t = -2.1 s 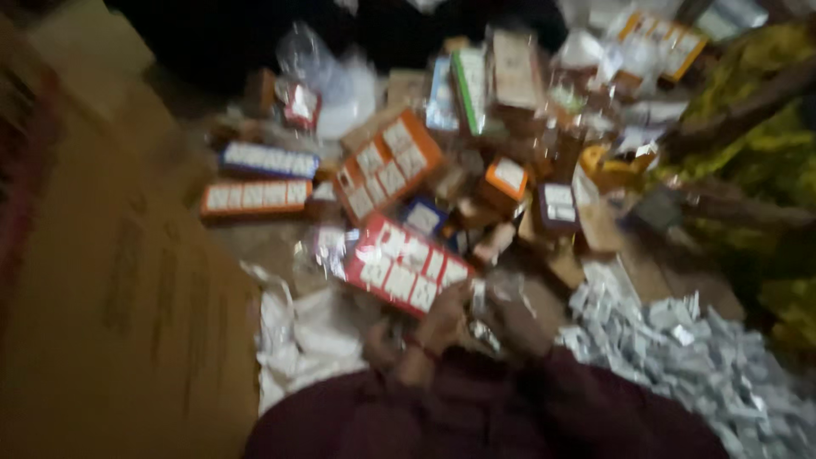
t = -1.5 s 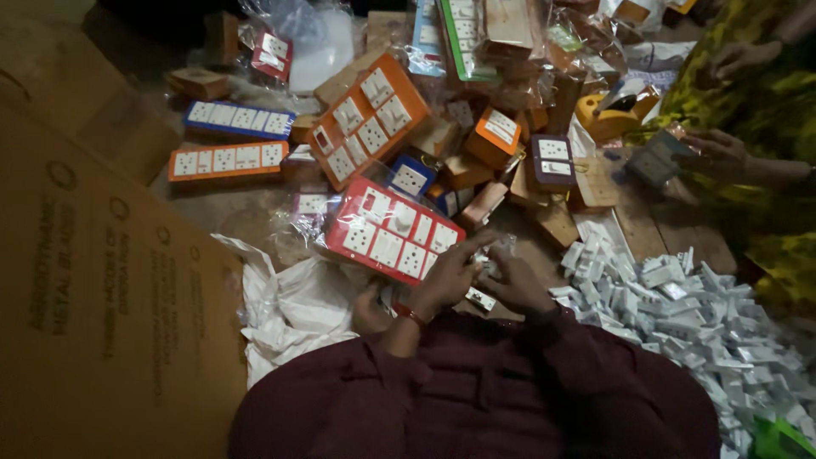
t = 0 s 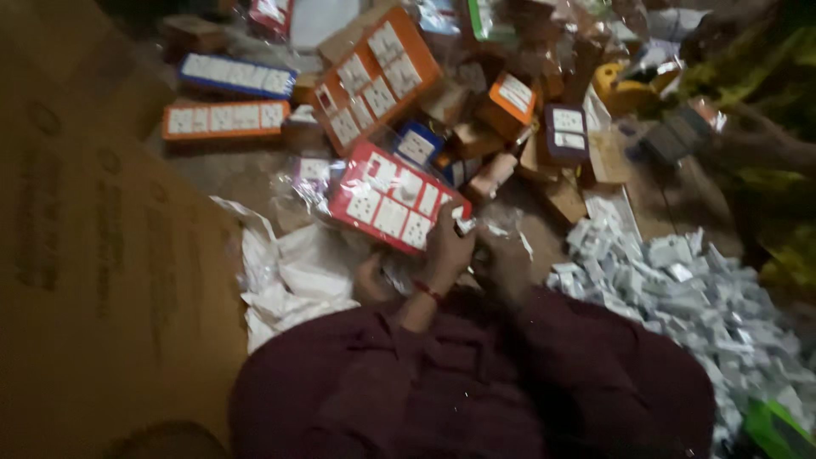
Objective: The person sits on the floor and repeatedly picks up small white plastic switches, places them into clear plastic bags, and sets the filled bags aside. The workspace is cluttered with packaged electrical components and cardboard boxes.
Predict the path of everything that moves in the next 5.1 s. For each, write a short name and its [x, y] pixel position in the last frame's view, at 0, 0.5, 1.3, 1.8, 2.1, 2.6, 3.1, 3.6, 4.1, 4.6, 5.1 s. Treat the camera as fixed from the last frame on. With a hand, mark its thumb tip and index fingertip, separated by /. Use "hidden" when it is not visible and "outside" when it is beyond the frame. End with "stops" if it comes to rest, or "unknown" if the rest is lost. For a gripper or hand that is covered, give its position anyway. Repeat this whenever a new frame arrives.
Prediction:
small white plastic switch: [463, 222] [467, 234] [465, 242] [480, 237] [477, 230] [457, 230] [450, 221] [466, 231] [473, 231] [516, 217] [481, 258]
left hand: [485, 233]/[462, 208] [484, 240]/[477, 209] [481, 250]/[461, 209] [491, 241]/[472, 200] [483, 234]/[464, 199] [446, 222]/[424, 205] [435, 220]/[412, 209] [453, 222]/[435, 207] [461, 224]/[455, 206] [455, 226]/[445, 205] [292, 192]/[270, 185]
right hand: [476, 258]/[476, 238] [481, 252]/[480, 242] [505, 239]/[513, 245] [490, 241]/[487, 229] [485, 241]/[495, 239] [466, 269]/[472, 265] [465, 268]/[471, 269] [501, 231]/[493, 232] [485, 247]/[487, 244] [522, 222]/[529, 227] [533, 244]/[536, 237]

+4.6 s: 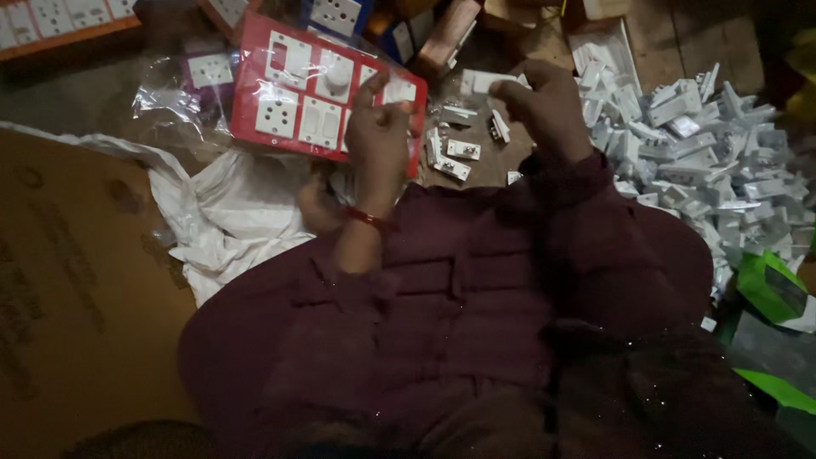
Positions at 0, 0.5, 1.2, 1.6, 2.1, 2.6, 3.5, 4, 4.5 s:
small white plastic switch: [485, 83] [446, 144] [446, 144] [446, 144] [446, 144] [446, 144] [446, 144] [446, 144] hidden
small white plastic switch: hidden hidden hidden hidden hidden hidden [409, 116] [414, 101] [434, 135]
small white plastic switch: hidden hidden hidden hidden hidden hidden [552, 113] [510, 93] [502, 134]
left hand: [406, 108]/[390, 79] [164, 95]/[129, 90] [140, 72]/[44, 98] [166, 68]/[86, 59] [159, 37]/[119, 21] [207, 34]/[184, 21] [383, 78]/[393, 77] [425, 96]/[402, 61] [425, 105]/[450, 82]
right hand: [494, 89]/[504, 93] [511, 112]/[514, 102] [489, 109]/[501, 89] [476, 114]/[470, 95] [427, 127]/[417, 108] [551, 125]/[558, 85] [487, 135]/[497, 114] [514, 104]/[514, 96] [483, 144]/[500, 123]

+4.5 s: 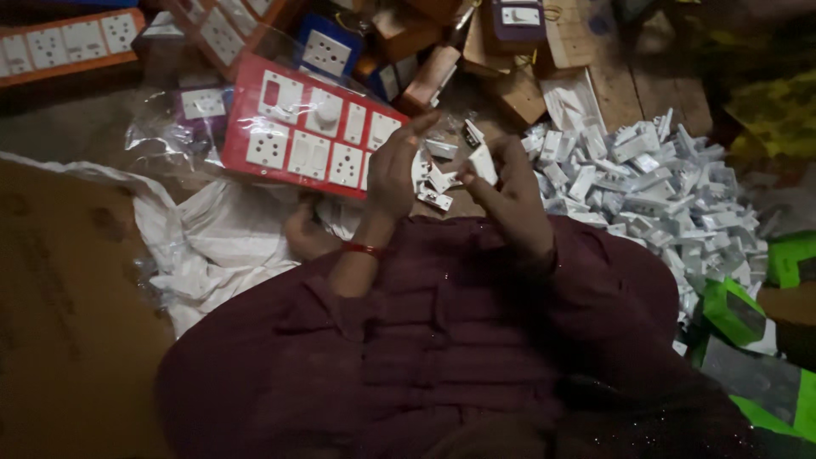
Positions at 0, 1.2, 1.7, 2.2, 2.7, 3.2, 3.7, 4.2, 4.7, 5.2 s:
small white plastic switch: [482, 164] [443, 184] [454, 177] [458, 156] [460, 152] [436, 138] [434, 141] [436, 141] [440, 141] [441, 132]
left hand: [410, 139]/[433, 118] [431, 167]/[439, 169] [422, 165]/[454, 165] [452, 154]/[449, 135] [450, 152]/[447, 128] [451, 154]/[430, 118] [454, 155]/[435, 114] [456, 156]/[430, 112] [457, 160]/[438, 112] [455, 143]/[428, 111]
right hand: [466, 174]/[480, 155] [439, 227]/[433, 167] [429, 229]/[440, 198] [434, 213]/[440, 186] [464, 174]/[460, 158] [460, 161]/[457, 156] [454, 161]/[450, 164] [455, 164]/[452, 159] [463, 154]/[461, 154] [463, 143]/[462, 145]

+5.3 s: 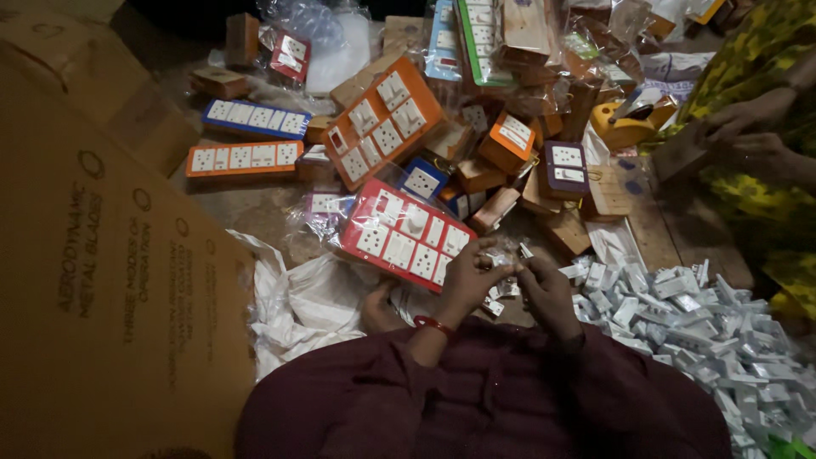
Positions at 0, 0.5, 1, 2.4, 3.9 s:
small white plastic switch: [500, 260] [500, 269] [495, 258] [512, 264] [497, 292]
left hand: [511, 269]/[493, 242] [512, 285]/[500, 250] [496, 266]/[486, 245] [521, 271]/[508, 244] [506, 296]/[495, 279]
right hand: [517, 267]/[514, 273] [516, 274]/[519, 283] [504, 270]/[511, 273] [531, 260]/[528, 262] [527, 271]/[520, 263]

